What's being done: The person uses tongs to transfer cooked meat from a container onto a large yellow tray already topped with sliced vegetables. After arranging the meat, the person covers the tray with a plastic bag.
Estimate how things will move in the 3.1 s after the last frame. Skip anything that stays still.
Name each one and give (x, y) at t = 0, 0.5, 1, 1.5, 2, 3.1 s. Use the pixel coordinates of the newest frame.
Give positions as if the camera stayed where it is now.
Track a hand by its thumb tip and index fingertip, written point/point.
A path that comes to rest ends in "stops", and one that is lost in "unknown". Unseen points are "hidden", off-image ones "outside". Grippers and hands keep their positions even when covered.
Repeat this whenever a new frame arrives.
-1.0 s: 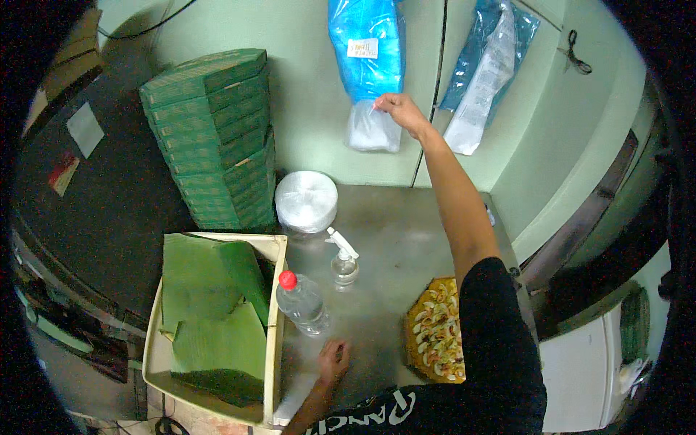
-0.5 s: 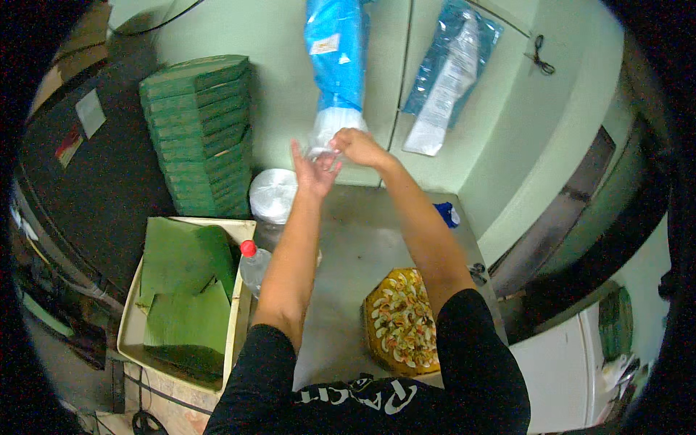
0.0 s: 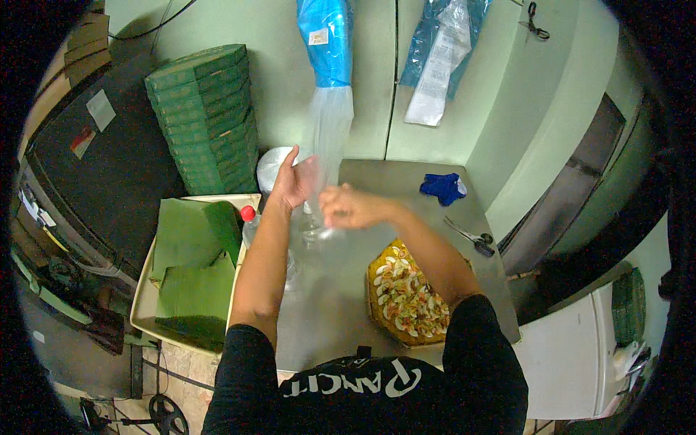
clear plastic bag: (327, 152) (302, 297) (337, 398) (393, 421) (399, 397) (403, 396)
left hand: (297, 147)/(322, 158) (313, 261)/(312, 254) (347, 418)/(347, 414) (393, 398)/(390, 399) (371, 381)/(370, 375) (358, 396)/(361, 395)
right hand: (329, 226)/(333, 225) (310, 421)/(296, 413) (391, 413)/(380, 398) (447, 422)/(451, 412) (474, 375)/(473, 365) (475, 380)/(472, 377)

